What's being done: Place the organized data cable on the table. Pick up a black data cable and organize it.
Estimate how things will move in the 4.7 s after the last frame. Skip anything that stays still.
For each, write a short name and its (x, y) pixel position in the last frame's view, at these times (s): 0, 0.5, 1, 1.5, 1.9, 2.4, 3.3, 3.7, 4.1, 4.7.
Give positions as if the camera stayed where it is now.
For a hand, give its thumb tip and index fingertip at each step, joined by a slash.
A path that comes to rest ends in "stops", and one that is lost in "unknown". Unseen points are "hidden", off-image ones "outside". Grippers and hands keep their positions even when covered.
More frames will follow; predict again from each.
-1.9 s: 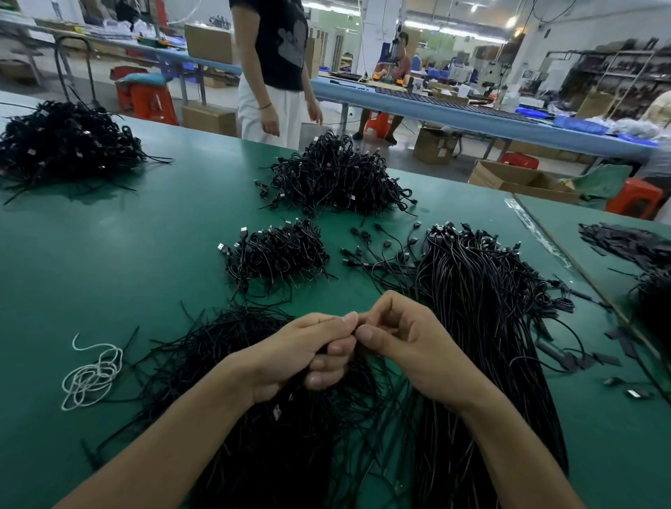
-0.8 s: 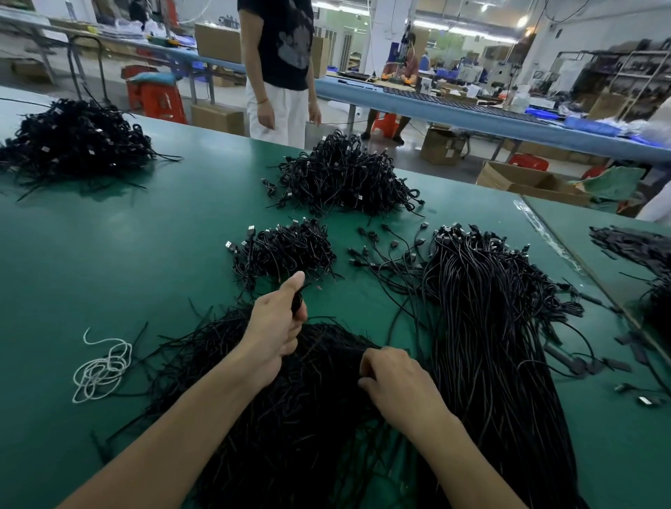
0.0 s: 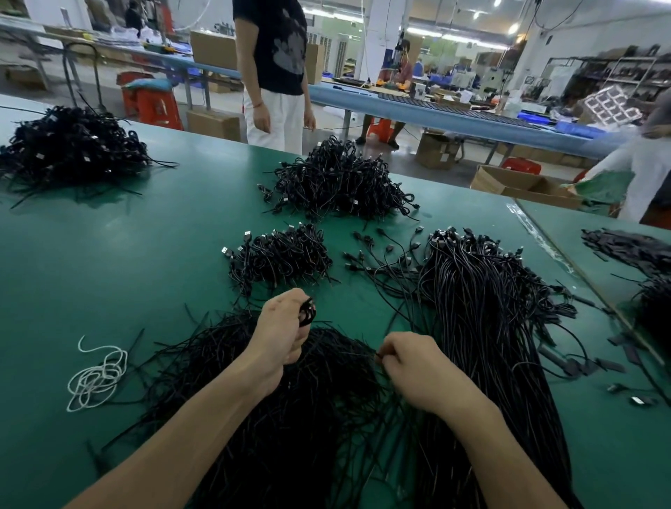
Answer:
black USB data cable: (306, 313) (324, 314) (336, 333) (331, 326) (333, 333) (331, 390) (328, 406) (329, 394) (332, 382) (368, 336)
black twist tie: (372, 355) (353, 315) (347, 328) (341, 333) hidden hidden hidden hidden hidden (364, 349)
left hand: (299, 305)/(305, 310) (321, 295)/(317, 316) (338, 301)/(357, 329) (316, 290)/(354, 328) (323, 298)/(360, 331) (352, 331)/(346, 373) (378, 383)/(358, 413) (360, 313)/(352, 390) (354, 326)/(349, 378) (365, 348)/(365, 355)
right hand: (387, 349)/(375, 360) (371, 324)/(353, 312) (346, 333)/(342, 317) (341, 333)/(342, 335) (342, 350)/(328, 349) (348, 385)/(340, 375) (347, 383)/(333, 371) (351, 378)/(336, 377) (352, 370)/(346, 367) (369, 340)/(379, 347)

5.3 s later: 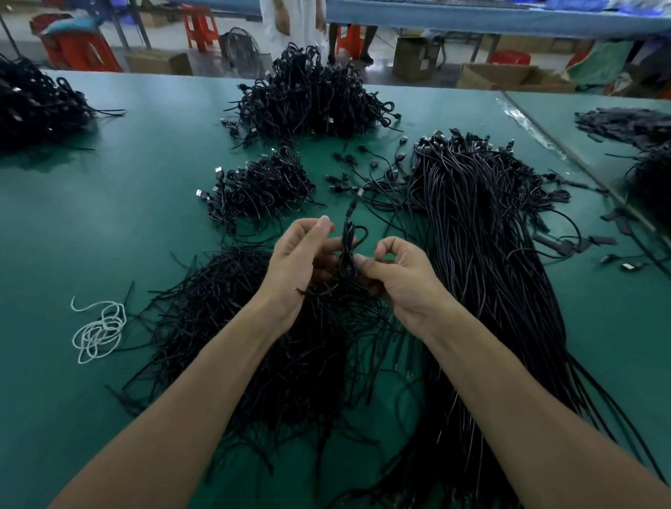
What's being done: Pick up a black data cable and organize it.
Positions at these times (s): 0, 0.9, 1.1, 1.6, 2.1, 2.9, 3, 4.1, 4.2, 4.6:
black USB data cable: (349, 252) (358, 254) (354, 250) (355, 257) (379, 283) (254, 182) (242, 177) hidden hidden hidden
black USB data cable: hidden hidden hidden hidden hidden (410, 252) (412, 255) (352, 221) (349, 236) (362, 248)
black twist tie: (346, 267) (361, 270) (359, 270) (355, 270) hidden hidden hidden hidden hidden hidden
left hand: (323, 221)/(334, 233) (357, 279)/(374, 286) (337, 237)/(373, 278) (358, 273)/(360, 262) (368, 310)/(377, 258) (272, 192)/(276, 200) (264, 189)/(265, 197) (304, 198)/(286, 218) (315, 218)/(298, 229) (354, 231)/(337, 249)
right hand: (352, 258)/(375, 256) (363, 256)/(385, 256) (358, 256)/(377, 257) (357, 270)/(377, 268) (375, 274)/(392, 266) (410, 268)/(408, 269) (412, 272)/(416, 272) (436, 226)/(438, 243) (445, 245)/(452, 259) (372, 260)/(371, 260)

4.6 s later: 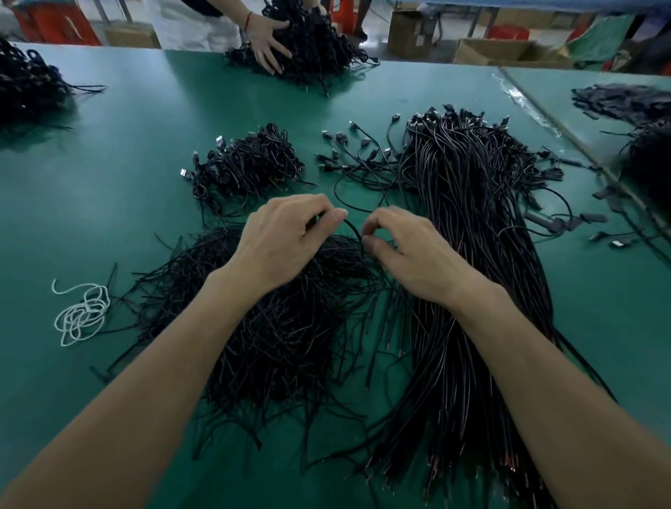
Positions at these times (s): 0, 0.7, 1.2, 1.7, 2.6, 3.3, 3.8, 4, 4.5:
black USB data cable: (350, 226) (356, 224) (331, 246) (298, 253) (296, 244) (309, 265) (327, 271) (328, 254) (277, 226)
left hand: (342, 208)/(324, 227) (353, 236)/(316, 278) (317, 220)/(337, 239) (298, 193)/(318, 214) (291, 183)/(277, 207) (344, 220)/(320, 264) (327, 230)/(364, 259) (328, 210)/(351, 264) (270, 200)/(279, 240)
right hand: (361, 238)/(360, 238) (373, 203)/(369, 218) (335, 255)/(335, 273) (325, 238)/(324, 263) (339, 229)/(328, 249) (335, 245)/(346, 240) (324, 238)/(334, 238) (322, 224)/(330, 226) (355, 289)/(356, 286)

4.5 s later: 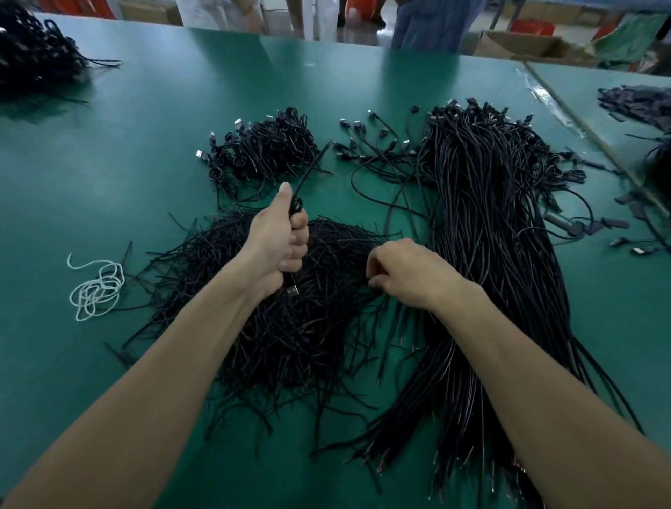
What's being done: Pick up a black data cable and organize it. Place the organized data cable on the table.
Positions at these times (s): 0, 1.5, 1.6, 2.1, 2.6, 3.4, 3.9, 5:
black USB data cable: (296, 212) (339, 265) (339, 262) (355, 269) (370, 273) (367, 204) (353, 214) (350, 234)
black twist tie: (367, 277) hidden hidden hidden hidden (365, 213) (358, 224) (356, 227)
left hand: (290, 184)/(298, 226) (341, 244)/(349, 258) (341, 244)/(348, 260) (368, 263)/(371, 285) (368, 276)/(374, 299) (368, 214)/(360, 216) (305, 178)/(342, 185) (363, 197)/(385, 216)
right hand: (368, 280)/(369, 277) (352, 247)/(341, 239) (345, 241)/(342, 240) (350, 243)/(345, 232) (352, 261)/(353, 263) (378, 199)/(372, 207) (358, 221)/(346, 234) (354, 226)/(350, 237)

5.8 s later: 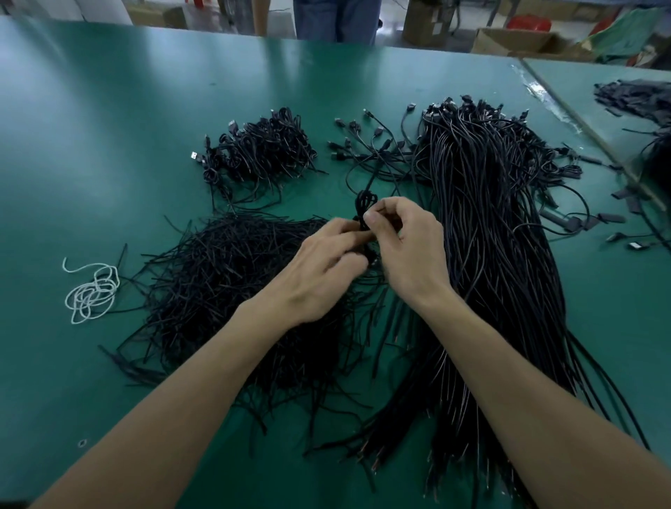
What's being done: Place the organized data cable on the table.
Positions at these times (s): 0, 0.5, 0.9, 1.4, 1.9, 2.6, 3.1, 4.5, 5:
black USB data cable: (366, 212) (336, 232) (264, 138) hidden hidden hidden hidden hidden hidden
black USB data cable: (375, 203) (375, 203) (375, 203) (372, 194) (345, 184) (361, 192) (348, 242) (345, 238) (350, 263)
left hand: (363, 250)/(379, 234) (357, 221)/(357, 242) (285, 143)/(278, 150) (324, 176)/(337, 142) (318, 174)/(291, 195) (350, 181)/(337, 232) (352, 202)/(362, 253) (348, 202)/(365, 240) (353, 220)/(343, 265)
right hand: (368, 210)/(366, 212) (343, 240)/(338, 247) (408, 231)/(410, 228) (404, 211)/(391, 218) (431, 197)/(431, 226) (382, 195)/(377, 211) (350, 226)/(356, 233) (347, 231)/(352, 240) (355, 236)/(362, 232)

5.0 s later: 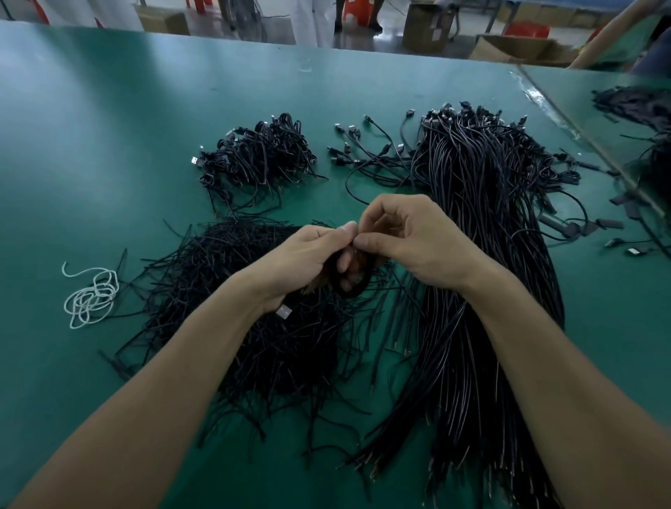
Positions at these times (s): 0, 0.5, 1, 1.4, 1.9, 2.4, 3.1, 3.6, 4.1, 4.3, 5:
black USB data cable: (349, 269) (332, 244) (305, 226) (316, 227) (330, 230) (327, 224) (327, 270) (335, 294) (336, 295) (334, 265) (349, 235)
black twist tie: hidden hidden (363, 265) (360, 230) (352, 235) (341, 230) hidden hidden hidden (345, 243) (349, 241)
left hand: (352, 225)/(342, 271) (329, 202)/(350, 252) (309, 192)/(315, 238) (311, 206)/(335, 247) (329, 212)/(338, 228) (307, 184)/(355, 202) (337, 217)/(333, 252) (380, 276)/(360, 279) (367, 300)/(352, 289) (345, 259)/(358, 251) (329, 219)/(344, 198)
right hand: (354, 241)/(361, 237) (339, 205)/(341, 220) (364, 263)/(368, 261) (371, 231)/(369, 240) (358, 220)/(355, 226) (342, 227)/(352, 229) (339, 253)/(335, 253) (333, 264)/(334, 251) (330, 255)/(335, 256) (345, 236)/(354, 246) (351, 242)/(355, 254)

